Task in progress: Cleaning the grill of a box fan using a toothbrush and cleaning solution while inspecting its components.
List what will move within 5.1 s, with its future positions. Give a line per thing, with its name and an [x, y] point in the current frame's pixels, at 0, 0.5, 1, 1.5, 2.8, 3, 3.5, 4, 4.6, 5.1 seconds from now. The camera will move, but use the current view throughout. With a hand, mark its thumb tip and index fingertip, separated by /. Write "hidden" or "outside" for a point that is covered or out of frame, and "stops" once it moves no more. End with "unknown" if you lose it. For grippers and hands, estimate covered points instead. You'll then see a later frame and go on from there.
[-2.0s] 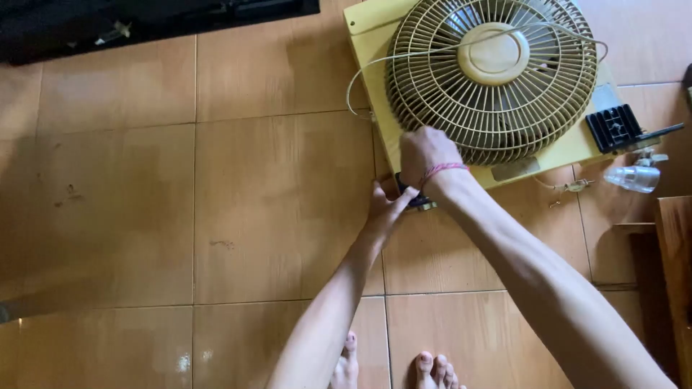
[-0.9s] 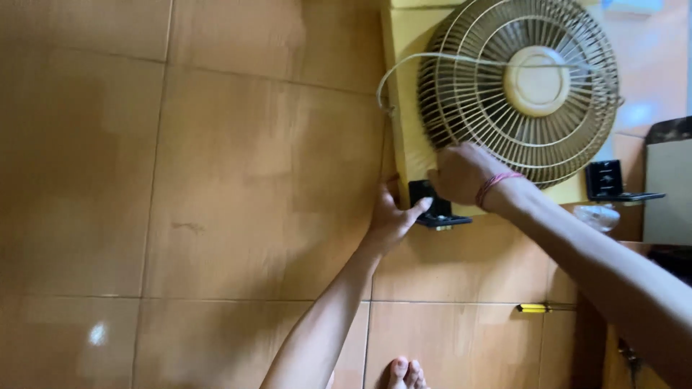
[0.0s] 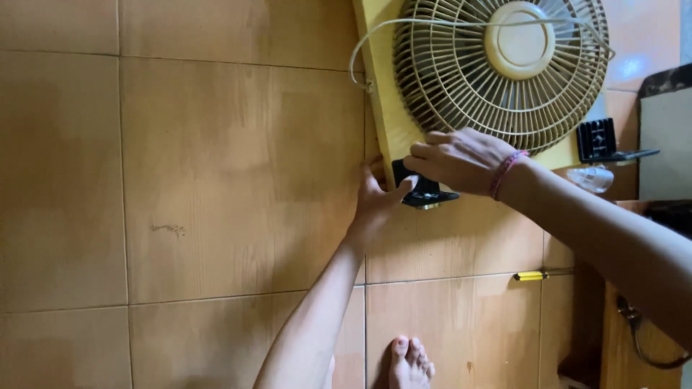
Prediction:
yellow box fan: [495, 59] [489, 75] [493, 67] [488, 72] [483, 70] [484, 67] [489, 68] [487, 62] [489, 59] [490, 56]
right hand: [428, 161]/[427, 163] [413, 166]/[422, 161] [432, 152]/[428, 149] [419, 167]/[428, 174] [408, 168]/[422, 165] [416, 169]/[418, 157] [419, 168]/[420, 163] [416, 172]/[428, 169] [415, 168]/[421, 176] [417, 168]/[424, 160]

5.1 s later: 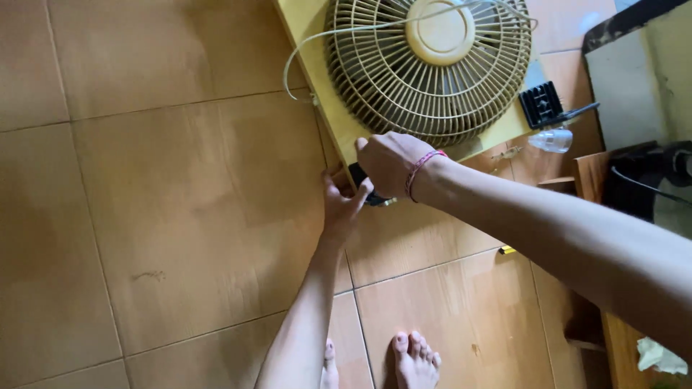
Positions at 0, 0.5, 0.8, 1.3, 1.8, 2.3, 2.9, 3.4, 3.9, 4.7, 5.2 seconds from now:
right hand: [377, 171]/[382, 163] [372, 174]/[377, 177] [368, 166]/[371, 168] [373, 164]/[376, 164] [373, 162]/[382, 157] [377, 173]/[373, 171] [370, 167]/[376, 160] [378, 170]/[383, 170] [370, 171]/[380, 158] [367, 182]/[375, 165] [378, 170]/[377, 171]

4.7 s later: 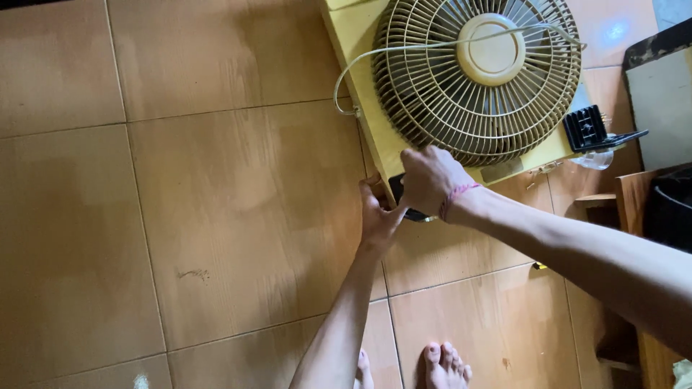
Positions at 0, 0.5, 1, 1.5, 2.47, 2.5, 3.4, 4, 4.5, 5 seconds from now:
yellow box fan: [470, 70] [468, 67] [465, 69] [470, 69] [461, 68] [461, 69] [446, 69] [458, 65] [455, 67] [479, 74]
red-handled screwdriver: hidden hidden hidden hidden [500, 214] [504, 215] [528, 207] [512, 244] [518, 249] [518, 249]
left hand: [413, 193]/[385, 174] [411, 190]/[383, 172] [402, 195]/[379, 174] [409, 190]/[380, 174] [386, 179]/[356, 167] [386, 180]/[356, 168] [375, 182]/[344, 168] [387, 178]/[362, 167] [362, 173]/[344, 155] [376, 170]/[375, 163]
right hand: [400, 190]/[408, 173] [413, 177]/[411, 179] [396, 179]/[396, 175] [411, 178]/[409, 180] [526, 196]/[533, 173] [530, 196]/[538, 174] [555, 182]/[550, 178] [524, 225]/[527, 227] [602, 168]/[632, 146] [558, 164]/[578, 155]

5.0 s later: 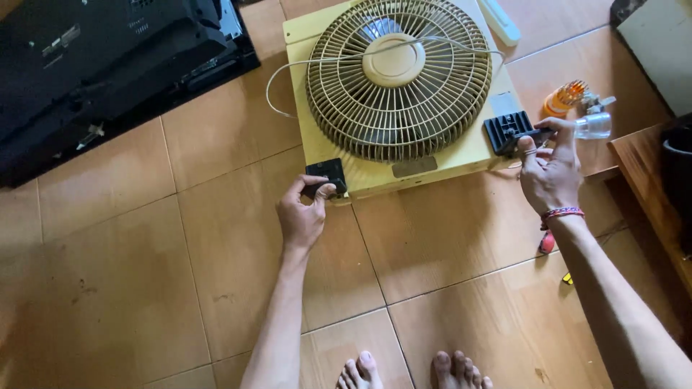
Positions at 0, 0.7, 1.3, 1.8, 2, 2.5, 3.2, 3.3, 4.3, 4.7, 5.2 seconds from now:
yellow box fan: [394, 84] [396, 82] [392, 82] [396, 93] [394, 87] [381, 86] [378, 67] [391, 86] [390, 68] [387, 73] [389, 87]
left hand: [331, 187]/[326, 181] [347, 188]/[339, 175] [356, 193]/[339, 189] [317, 117]/[294, 136] [329, 85]/[299, 118] [322, 115]/[295, 120] [307, 156]/[258, 95] [310, 163]/[290, 119] [345, 149]/[291, 130] [411, 205]/[413, 198] [455, 181]/[443, 169]
right hand: [523, 137]/[542, 121] [513, 147]/[527, 141] [488, 45]/[515, 55] [490, 43]/[492, 46] [489, 42]/[485, 39] [490, 53]/[491, 68] [540, 89]/[533, 84] [547, 100]/[539, 99] [553, 105]/[553, 84] [565, 115]/[555, 98] [625, 131]/[649, 74]

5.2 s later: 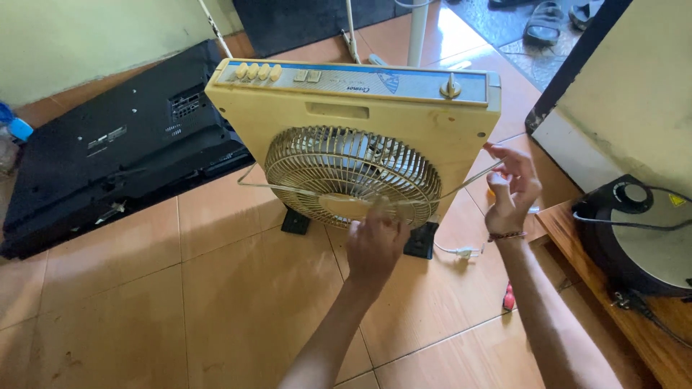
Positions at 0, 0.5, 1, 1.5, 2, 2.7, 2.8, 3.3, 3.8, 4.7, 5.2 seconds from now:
yellow box fan: [353, 153] [353, 153] [353, 166] [356, 160] [364, 156] [359, 160] [360, 158] [328, 151] [302, 143] [313, 163] [313, 163]
left hand: [398, 218]/[389, 209] [327, 123]/[325, 116] [179, 102]/[193, 118] [200, 148]/[200, 160] [338, 130]/[294, 76] [334, 134]/[291, 93] [335, 132]/[291, 91] [320, 126]/[264, 99] [304, 132]/[266, 82] [332, 189]/[329, 173] unknown
right hand: [490, 178]/[495, 147] [482, 94]/[499, 39] [312, 136]/[327, 63] [309, 127]/[330, 60] [338, 127]/[325, 64] [341, 150]/[360, 91] [347, 149]/[390, 93] [338, 133]/[390, 88] [351, 144]/[389, 105] [502, 247]/[520, 225] [638, 313]/[644, 299]

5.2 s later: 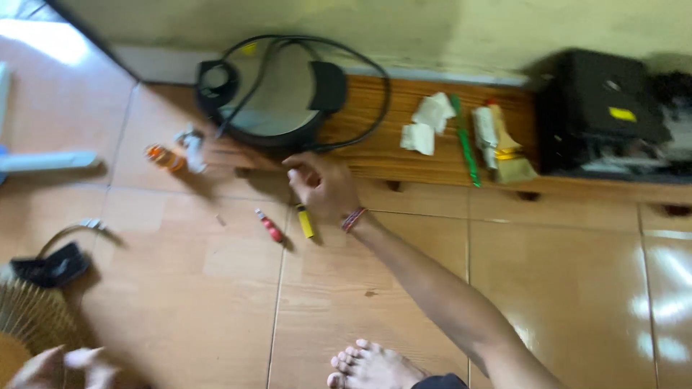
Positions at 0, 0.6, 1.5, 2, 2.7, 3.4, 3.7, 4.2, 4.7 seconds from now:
green toothbrush: [466, 143] [466, 143] [466, 143] [475, 109] [259, 213] [150, 305] [172, 298] [182, 291] [184, 305]
small clear spray bottle: [486, 134] [486, 134] [483, 118] [491, 104] [254, 201] [150, 353] [146, 377] [156, 365] [145, 376]
right hand: [296, 177]/[289, 165] [462, 163]/[481, 144] [452, 149]/[465, 135] [479, 123]/[475, 128] [272, 218]/[271, 221] [202, 299]/[196, 295] [208, 291]/[187, 285] [217, 289]/[199, 280] [221, 307]/[204, 297]

